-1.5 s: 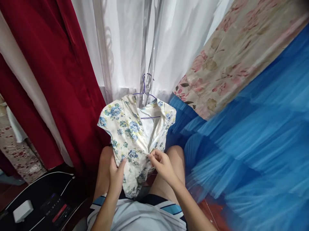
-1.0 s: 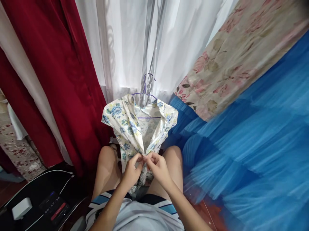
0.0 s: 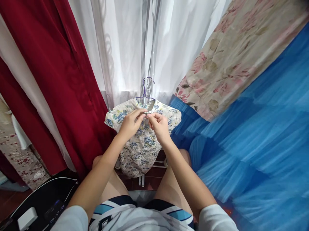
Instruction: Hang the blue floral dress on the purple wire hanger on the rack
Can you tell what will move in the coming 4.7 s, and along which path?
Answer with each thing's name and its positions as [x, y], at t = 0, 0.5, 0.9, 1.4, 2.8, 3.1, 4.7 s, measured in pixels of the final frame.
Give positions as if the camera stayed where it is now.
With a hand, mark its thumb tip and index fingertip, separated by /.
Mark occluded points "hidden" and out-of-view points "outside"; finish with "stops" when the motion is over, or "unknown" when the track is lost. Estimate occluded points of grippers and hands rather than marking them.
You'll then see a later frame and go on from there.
white dress with blue flowers: [142, 137] [142, 134] [154, 141] [150, 167] [140, 132] [143, 137] [142, 136]
purple wire hanger: [145, 99] [145, 99] [145, 99] [145, 99] [145, 99] [144, 99] [163, 89]
left hand: [144, 117]/[146, 113] [105, 107]/[107, 108] [133, 132]/[132, 134] [152, 143]/[155, 139] [116, 96]/[119, 94] [121, 101]/[119, 101] [116, 122]/[131, 121]
right hand: [148, 114]/[148, 120] [148, 129]/[152, 134] [161, 140]/[163, 144] [153, 151]/[150, 148] [158, 108]/[155, 108] [172, 110]/[168, 113] [173, 117]/[180, 103]

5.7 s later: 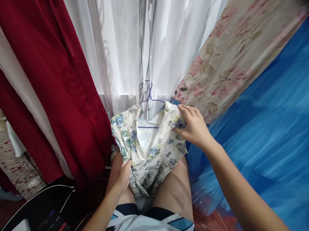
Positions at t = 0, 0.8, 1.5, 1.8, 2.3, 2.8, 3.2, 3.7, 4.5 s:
white dress with blue flowers: [147, 151] [143, 146] [147, 145] [148, 145] [146, 143] [148, 148] [150, 138] [155, 143] [153, 142]
left hand: [132, 159]/[131, 150] [141, 179]/[141, 165] [143, 176]/[140, 163] [148, 179]/[146, 184] [146, 182]/[149, 185] [143, 134]/[146, 124] [146, 113]/[147, 114] [107, 122]/[109, 124] unknown
right hand: [173, 128]/[176, 110] [154, 160]/[156, 171] [152, 180]/[154, 186] [147, 178]/[149, 187] [152, 117]/[152, 125] [152, 119]/[151, 125] [151, 124]/[154, 130] [158, 161]/[161, 168] [160, 158]/[160, 166]

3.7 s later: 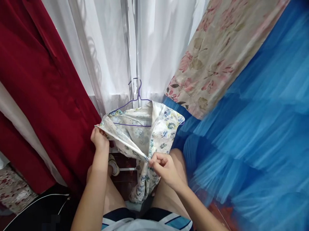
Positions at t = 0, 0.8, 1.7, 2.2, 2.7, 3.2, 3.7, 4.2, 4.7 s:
white dress with blue flowers: [147, 141] [145, 141] [167, 159] [150, 180] [168, 198] [172, 175] [161, 173] [141, 154] [131, 143]
right hand: [150, 160]/[154, 167] [153, 156]/[153, 164] [160, 181]/[158, 185] [160, 173]/[148, 180] [192, 192]/[172, 178] [192, 151]/[198, 149] [161, 147]/[163, 147] [162, 126]/[159, 120] [157, 126]/[150, 120]

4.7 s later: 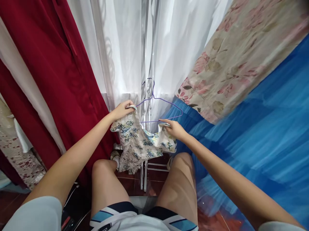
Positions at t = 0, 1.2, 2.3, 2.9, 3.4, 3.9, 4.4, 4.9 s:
white dress with blue flowers: [140, 142] [146, 143] hidden hidden [136, 148] [140, 148] [142, 143] [138, 139]
purple wire hanger: [154, 108] [150, 105] hidden [143, 107] stops
left hand: [135, 110]/[135, 108] [126, 106]/[124, 109] unknown

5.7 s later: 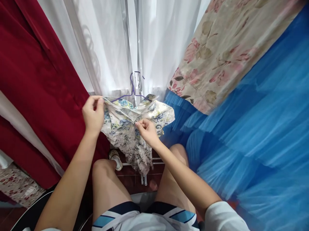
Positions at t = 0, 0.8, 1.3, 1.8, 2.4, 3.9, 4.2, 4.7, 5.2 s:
white dress with blue flowers: [135, 132] [143, 168] [171, 150] [172, 132] [145, 138] [145, 135] [128, 152] [91, 174] [139, 140]
purple wire hanger: [133, 99] [133, 99] [133, 99] [133, 99] [133, 99] [126, 91] [95, 117] [122, 138] [151, 96]
left hand: [102, 100]/[104, 100] [150, 133]/[151, 136] [143, 150]/[141, 158] [169, 166]/[165, 142] [116, 135]/[120, 135] [117, 97]/[119, 97] [104, 103]/[107, 110] [152, 111]/[156, 110] [94, 110]/[114, 108]
right hand: [135, 122]/[139, 127] [144, 163]/[142, 158] [189, 110]/[187, 108] [158, 107]/[165, 107] [149, 96]/[149, 98] [175, 89]/[172, 98] [136, 171]/[126, 157] [154, 154]/[155, 124] [174, 120]/[180, 101]

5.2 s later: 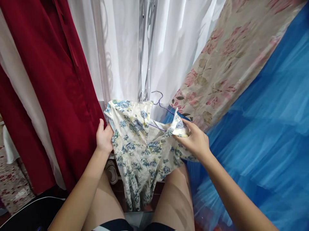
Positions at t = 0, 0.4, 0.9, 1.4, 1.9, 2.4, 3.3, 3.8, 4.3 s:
white dress with blue flowers: [142, 149] [140, 148] [138, 151] [143, 151] [149, 150] [151, 148] [149, 148] [149, 150] [153, 143]
purple wire hanger: [157, 112] [147, 110] [150, 116] stops
left hand: [109, 118]/[124, 118] [119, 144]/[118, 140] [123, 170]/[122, 162] [129, 173]/[127, 164] [146, 179]/[146, 179] [151, 172]/[151, 173] [155, 173]/[157, 174] [150, 124]/[152, 125] [116, 125]/[115, 128]
right hand: [174, 134]/[180, 119] [169, 128]/[173, 110] [148, 163]/[150, 153] [153, 159]/[153, 167] [145, 177]/[150, 186] [151, 171]/[154, 181] [153, 119]/[153, 124] [151, 125]/[153, 131] [152, 143]/[155, 150]

